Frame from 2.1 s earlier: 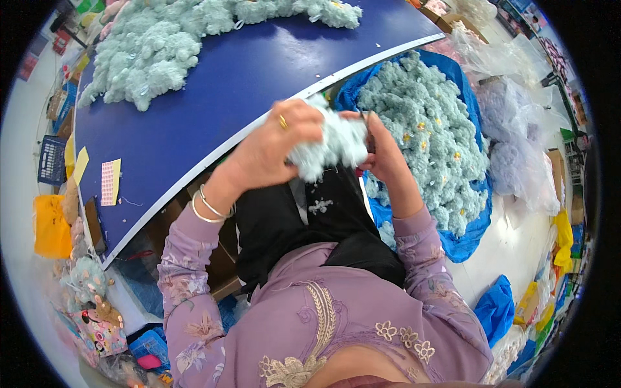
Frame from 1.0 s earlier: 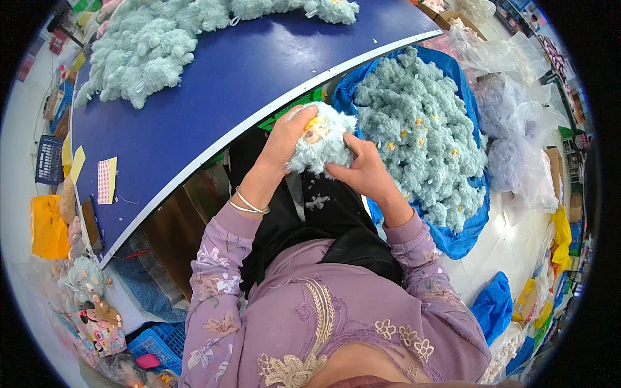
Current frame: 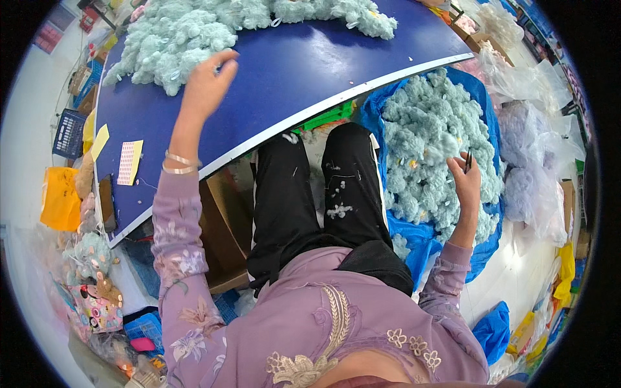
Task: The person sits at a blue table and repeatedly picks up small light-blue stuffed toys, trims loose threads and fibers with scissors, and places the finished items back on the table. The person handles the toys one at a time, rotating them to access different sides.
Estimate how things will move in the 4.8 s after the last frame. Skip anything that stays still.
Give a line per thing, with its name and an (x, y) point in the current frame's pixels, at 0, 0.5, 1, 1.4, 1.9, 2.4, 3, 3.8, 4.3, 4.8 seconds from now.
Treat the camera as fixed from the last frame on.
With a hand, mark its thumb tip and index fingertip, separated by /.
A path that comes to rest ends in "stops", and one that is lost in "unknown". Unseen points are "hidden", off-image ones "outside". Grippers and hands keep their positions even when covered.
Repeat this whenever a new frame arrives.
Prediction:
small thread snips with pink cord: (468, 162) (419, 152) (409, 152) (400, 151) (386, 151) (386, 157) (396, 144) (399, 142) (416, 140) (393, 159)
light-blue plush doll: (195, 61) (275, 80) (356, 132) (351, 129) (356, 127) (356, 136) (357, 133) (360, 136) (362, 144) (364, 146)
left hand: (239, 74)/(233, 55) (266, 98)/(263, 69) (341, 151)/(340, 94) (321, 118)/(327, 108) (345, 130)/(334, 110) (343, 116)/(348, 110) (350, 121)/(342, 107) (355, 126)/(347, 110) (349, 124)/(353, 118) (351, 127)/(359, 123)
right hand: (447, 160)/(457, 154) (401, 152)/(401, 150) (363, 152)/(357, 151) (367, 155)/(363, 129) (357, 155)/(363, 139) (360, 163)/(361, 149) (366, 150)/(373, 142) (371, 146)/(375, 144) (399, 141)/(396, 152) (383, 162)/(388, 162)

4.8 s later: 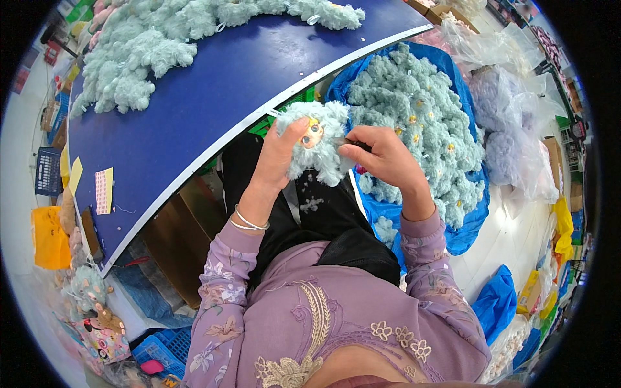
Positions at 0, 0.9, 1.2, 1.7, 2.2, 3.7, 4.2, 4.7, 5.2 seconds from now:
small thread snips with pink cord: (355, 145) (363, 151) (366, 153) (390, 120) (321, 76) hidden (382, 38) (329, 91) (294, 130)
light-blue plush doll: (315, 138) (319, 140) (332, 139) hidden hidden hidden hidden hidden hidden
left hand: (305, 120)/(315, 114) (307, 123)/(317, 116) (314, 122)/(308, 109) (137, 73)/(138, 66) (69, 119)/(69, 125) (90, 80)/(94, 82) (104, 155)/(99, 145) stops
right hand: (344, 150)/(351, 149) (358, 139)/(360, 143) (354, 156)/(349, 152) (382, 120)/(370, 124) (321, 56)/(320, 63) (195, 67)/(195, 70) (370, 38)/(366, 40) (293, 130)/(312, 128) (286, 132)/(302, 129)

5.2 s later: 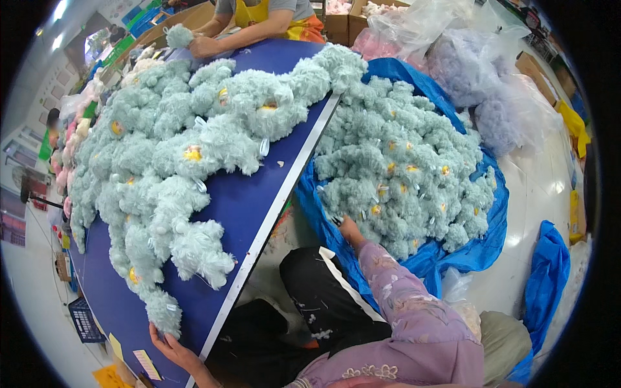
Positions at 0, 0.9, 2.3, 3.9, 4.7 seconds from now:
small thread snips with pink cord: (337, 220) hidden (303, 309) (314, 304) (315, 302)
light-blue plush doll: hidden (297, 46) (261, 314) (280, 316) (280, 321)
left hand: (165, 335)/(151, 326) (169, 329)/(157, 320) (246, 330)/(249, 317) (292, 335)/(283, 331) (296, 338)/(287, 333)
right hand: (331, 227)/(342, 215) (295, 53)/(302, 44) (286, 325)/(284, 305) (298, 318)/(303, 307) (302, 314)/(300, 313)

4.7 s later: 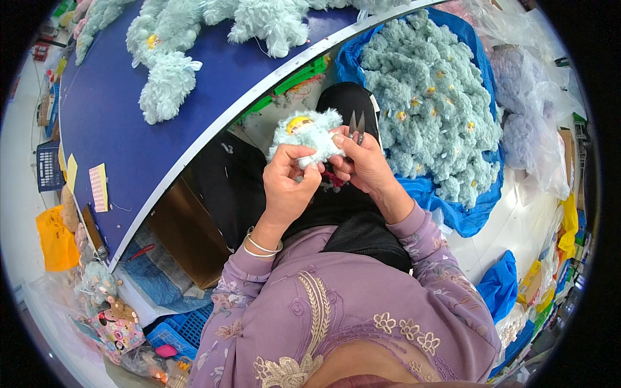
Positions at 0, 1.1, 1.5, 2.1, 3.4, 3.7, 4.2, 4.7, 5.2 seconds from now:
small thread snips with pink cord: (356, 129) (413, 126) (376, 120) (369, 132) (430, 118) (396, 114) (383, 100) (378, 99) (386, 108)
light-blue plush doll: (308, 136) (491, 108) hidden hidden hidden hidden hidden hidden hidden
light-blue plush doll: (168, 86) (168, 86) (174, 86) (304, 127) (470, 87) hidden hidden hidden hidden
light-blue plush doll: (270, 24) (270, 24) (270, 24) (270, 24) (270, 24) (272, 19) (341, 116) stops
left hand: (315, 165)/(311, 152) (218, 92)/(205, 71) (190, 100)/(167, 77) (285, 128)/(297, 117) (299, 39)/(281, 16) (275, 46)/(267, 40) (308, 123)/(314, 107) (311, 139)/(305, 143) (332, 137)/(325, 120)
right hand: (338, 136)/(330, 138) (416, 115)/(391, 93) (353, 121)/(342, 122) (342, 139)/(337, 124) (418, 105)/(409, 111) (374, 112)/(369, 118) (360, 104)/(350, 94) (350, 111)/(349, 105) (354, 124)/(355, 95)

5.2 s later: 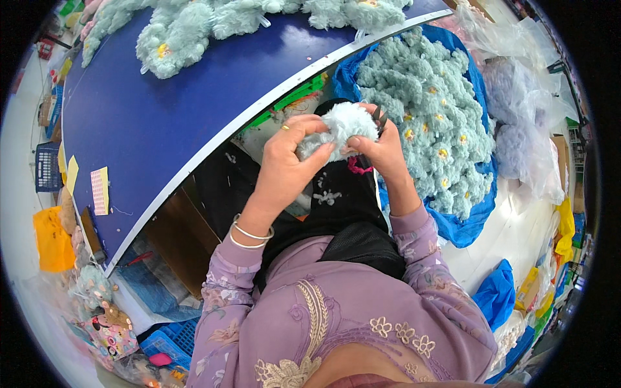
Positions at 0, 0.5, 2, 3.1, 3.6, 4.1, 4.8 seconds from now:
small thread snips with pink cord: (378, 121) (324, 140) (317, 149) (321, 138) (345, 130) (332, 158) (362, 139)
light-blue plush doll: (339, 132) (291, 163) (288, 143) (288, 145) (283, 160) (283, 138) (287, 157)
left hand: (328, 148)/(322, 133) (280, 168)/(281, 167) (292, 147)/(293, 152) (298, 177)/(284, 130) (278, 148)/(282, 146) (281, 130)/(291, 132) (292, 157)/(282, 149)
right hand: (348, 136)/(350, 110) (309, 149)/(315, 126) (319, 156)/(332, 150) (305, 153)/(313, 147) (335, 133)/(329, 145) (313, 164)/(320, 155) (340, 134)/(339, 135)

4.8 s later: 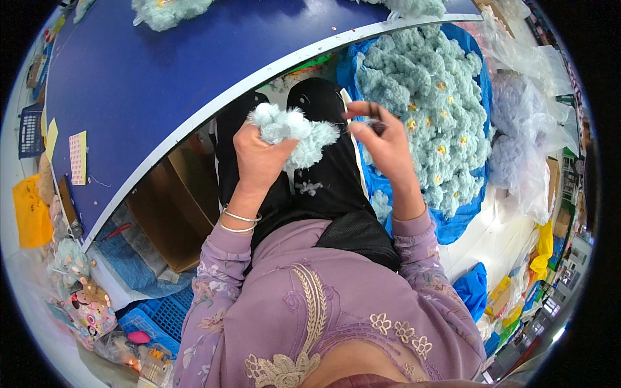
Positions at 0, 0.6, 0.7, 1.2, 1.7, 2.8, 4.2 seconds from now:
small thread snips with pink cord: (376, 126) (396, 118) (403, 112) (339, 142) (340, 143) (366, 122) hidden
light-blue plush doll: (293, 134) (291, 132) (292, 131) (296, 129) (298, 130) (315, 127) hidden
left hand: (294, 133)/(285, 122) (291, 123)/(282, 115) (290, 123)/(284, 114) (292, 120)/(286, 112) (296, 122)/(289, 112) (320, 116)/(312, 112) (329, 122)/(326, 129)
right hand: (354, 117)/(351, 117) (379, 118)/(374, 124) (391, 108)/(385, 114) (333, 151)/(342, 149) (332, 149)/(340, 150) (350, 120)/(352, 113) (431, 12)/outside

